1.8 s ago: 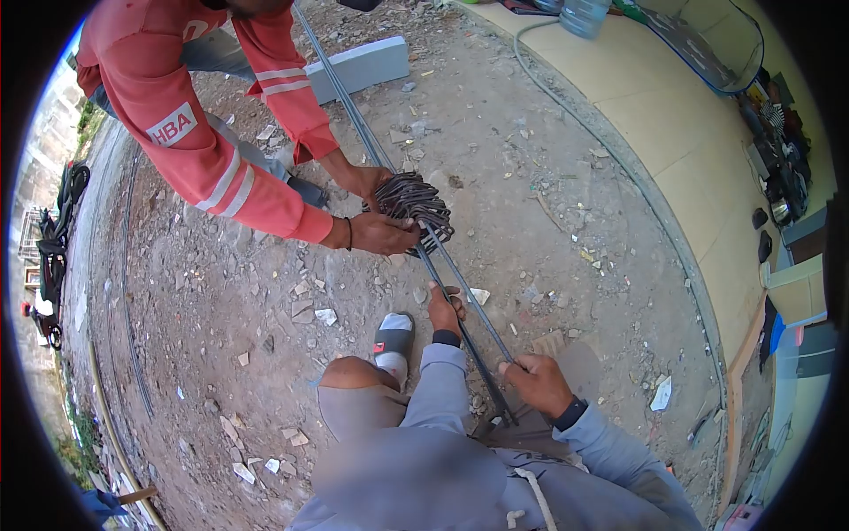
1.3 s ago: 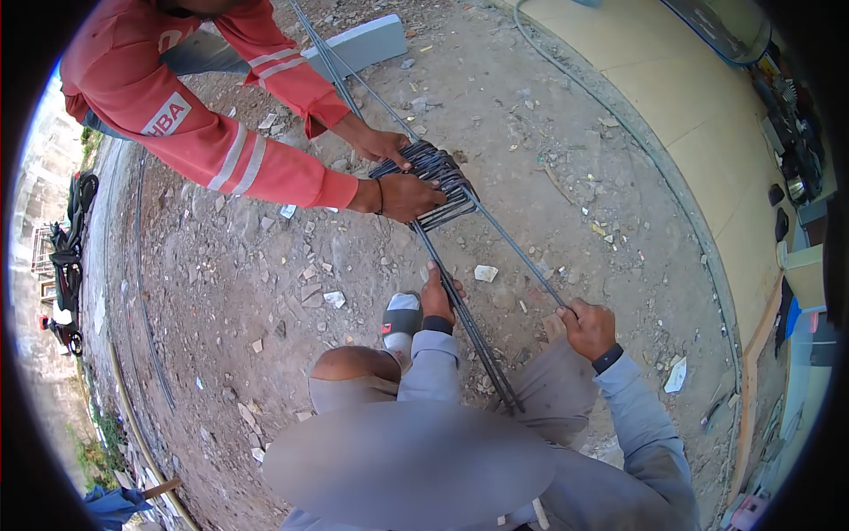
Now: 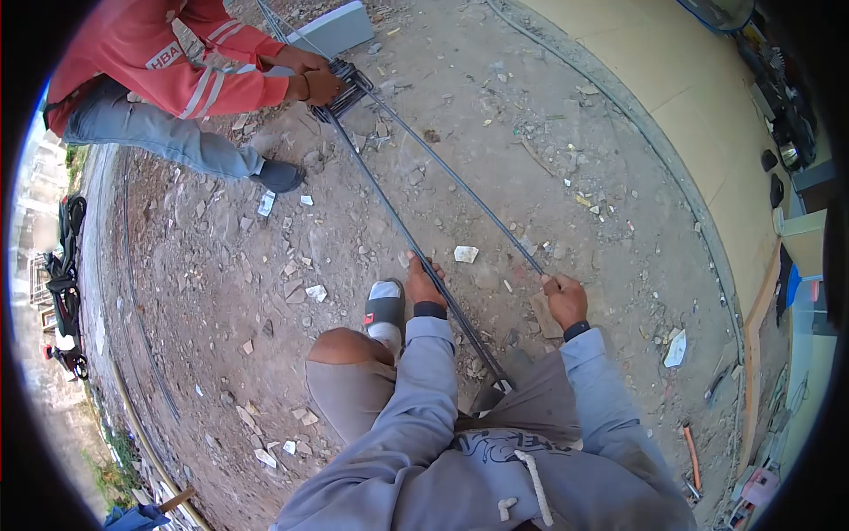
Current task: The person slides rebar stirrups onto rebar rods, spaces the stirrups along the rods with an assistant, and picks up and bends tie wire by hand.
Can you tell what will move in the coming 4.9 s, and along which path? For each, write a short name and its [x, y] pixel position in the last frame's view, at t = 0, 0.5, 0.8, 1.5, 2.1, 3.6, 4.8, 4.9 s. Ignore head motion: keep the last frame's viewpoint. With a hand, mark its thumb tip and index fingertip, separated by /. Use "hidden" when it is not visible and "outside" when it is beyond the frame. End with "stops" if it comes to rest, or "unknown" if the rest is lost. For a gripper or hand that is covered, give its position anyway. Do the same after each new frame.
bunch of long rebar rods: [387, 206] [367, 182] [369, 179] [378, 189] [375, 181] [357, 147] [351, 159] [349, 161]
single long rebar rod: [444, 167] [404, 161] [414, 156] [412, 169] [401, 174] [377, 150] [376, 161] [375, 163]
left hand: [405, 253]/[427, 260] [405, 255]/[422, 266] [409, 255]/[427, 263] [428, 264]/[437, 269] [438, 264]/[441, 271] [440, 259]/[454, 270] [425, 271]/[438, 280] [421, 274]/[434, 279]
right hand: [545, 279]/[550, 285] [509, 300]/[508, 314] [522, 289]/[523, 302] [513, 300]/[513, 309] [501, 315]/[501, 324] [489, 313]/[483, 326] [478, 312]/[477, 326] [477, 312]/[473, 329]

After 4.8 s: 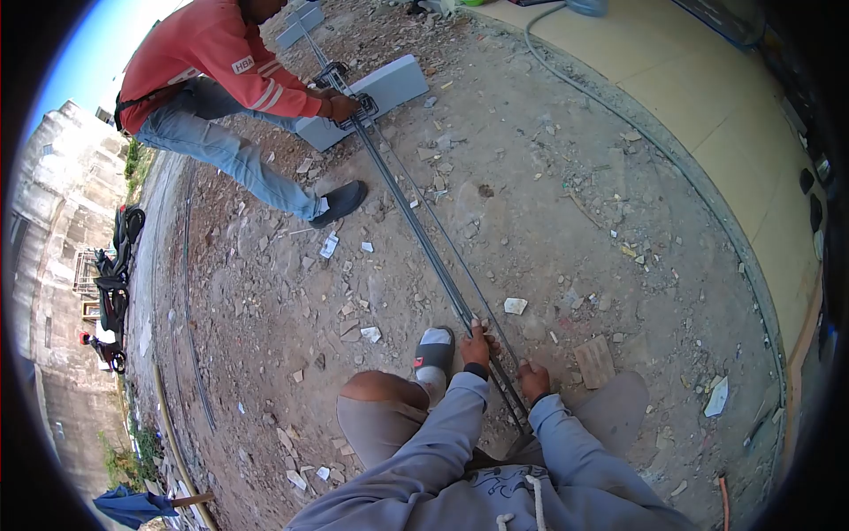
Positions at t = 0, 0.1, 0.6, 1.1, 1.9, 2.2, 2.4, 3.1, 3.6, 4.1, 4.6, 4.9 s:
bunch of long rebar rods: [409, 212] [407, 214] [410, 219] [409, 221] [408, 213] [403, 213] [401, 213] [391, 211] [388, 205] stops
single long rebar rod: [432, 215] [431, 217] [434, 218] [438, 216] [434, 211] [432, 208] [434, 210] [425, 205] [420, 199] stops
left hand: [474, 320]/[486, 329] [470, 323]/[483, 328] [464, 327]/[479, 320] [469, 327]/[474, 335] [465, 320]/[466, 327] [457, 318]/[468, 327] [452, 315]/[454, 323] [433, 315]/[446, 329] [437, 316]/[452, 329] stops
right hand: [522, 361]/[520, 375] [520, 361]/[516, 377] [528, 356]/[520, 376] [527, 356]/[526, 370] [524, 360]/[526, 373] [529, 358]/[531, 369] [532, 356]/[534, 369] [526, 359]/[525, 375] [529, 357]/[529, 364] [533, 355]/[532, 362] [532, 355]/[533, 363] [544, 349]/[546, 359]

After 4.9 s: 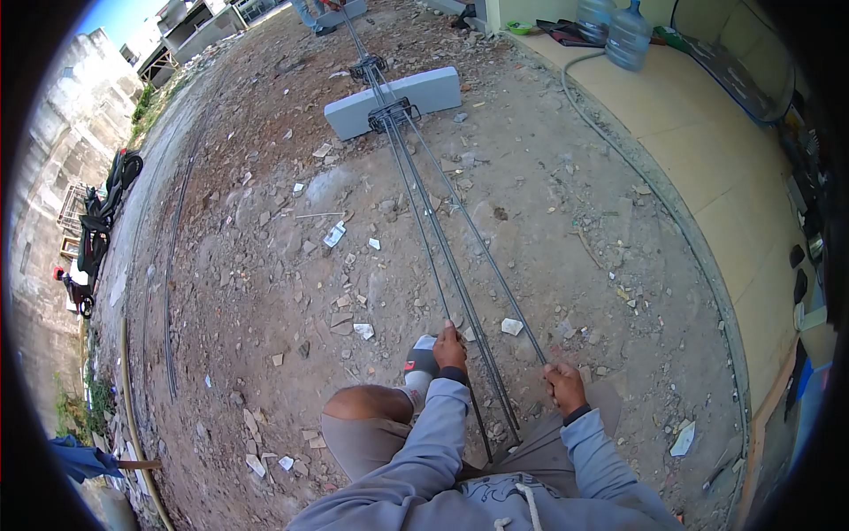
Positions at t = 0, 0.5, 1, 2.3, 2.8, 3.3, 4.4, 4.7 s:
single long rebar rod: [460, 204] [465, 202] [461, 201] [453, 209] [435, 214] [432, 203] [424, 201] [432, 201]
left hand: [446, 322]/[458, 336] [445, 321]/[456, 336] [445, 322]/[457, 336] [447, 323]/[458, 338] [452, 320]/[462, 336] [459, 320]/[470, 333] stops
right hand: [546, 368]/[546, 377] [558, 361]/[555, 356] [549, 363]/[550, 374] [534, 370]/[532, 386] [501, 369]/[498, 382] [507, 366]/[504, 386] [494, 361]/[491, 370] [512, 351]/[507, 362]

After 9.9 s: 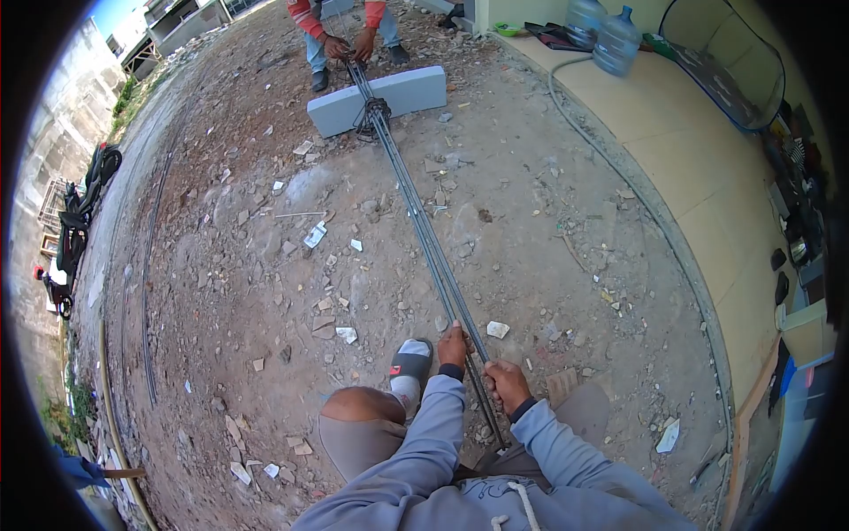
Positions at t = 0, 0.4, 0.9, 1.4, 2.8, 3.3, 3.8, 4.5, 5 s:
right hand: [489, 364]/[487, 375] [488, 365]/[485, 376] [487, 365]/[484, 375] [488, 365]/[484, 375] [486, 366]/[484, 376] [486, 366]/[484, 376] [485, 366]/[483, 376] [481, 364]/[482, 379] [466, 328]/[465, 341]

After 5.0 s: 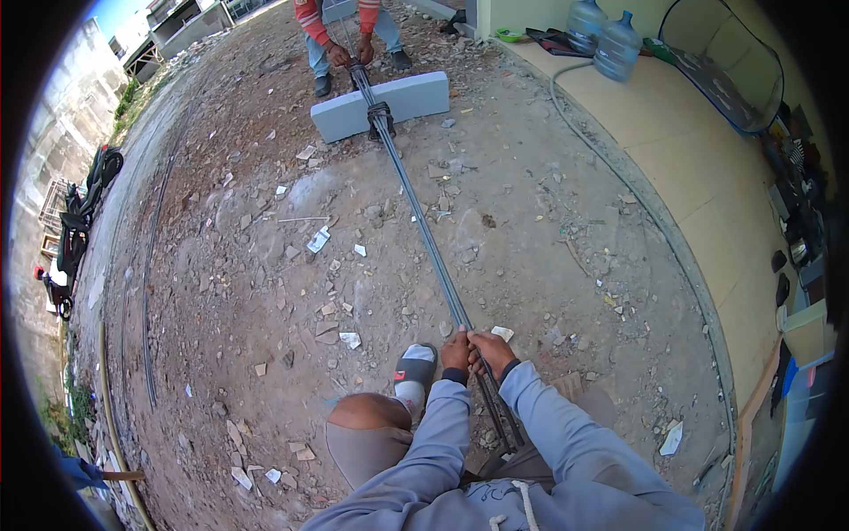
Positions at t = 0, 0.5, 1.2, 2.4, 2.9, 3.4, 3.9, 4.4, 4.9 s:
bunch of long rebar rods: [417, 212] [416, 204] [416, 215] [403, 158] [396, 104] [374, 129] [370, 88] [367, 74] [364, 87]
single long rebar rod: [421, 212] [419, 205] [421, 216] [403, 171] [388, 150] [375, 143] [373, 116] [369, 75] [358, 79]
left hand: [461, 328]/[471, 340] [467, 335]/[474, 344] [470, 326]/[476, 339] [421, 205]/[424, 213] [386, 99]/[387, 107] [374, 95]/[374, 102] [370, 87]/[370, 89] [369, 81]/[370, 85] [365, 87]/[358, 92]
right hand: [472, 332]/[470, 346] [477, 311]/[477, 325] [470, 305]/[469, 322] [448, 295]/[452, 316] [426, 223]/[432, 239] [427, 198]/[433, 204] [435, 205]/[445, 209] [369, 87]/[377, 89] [360, 87]/[363, 90]

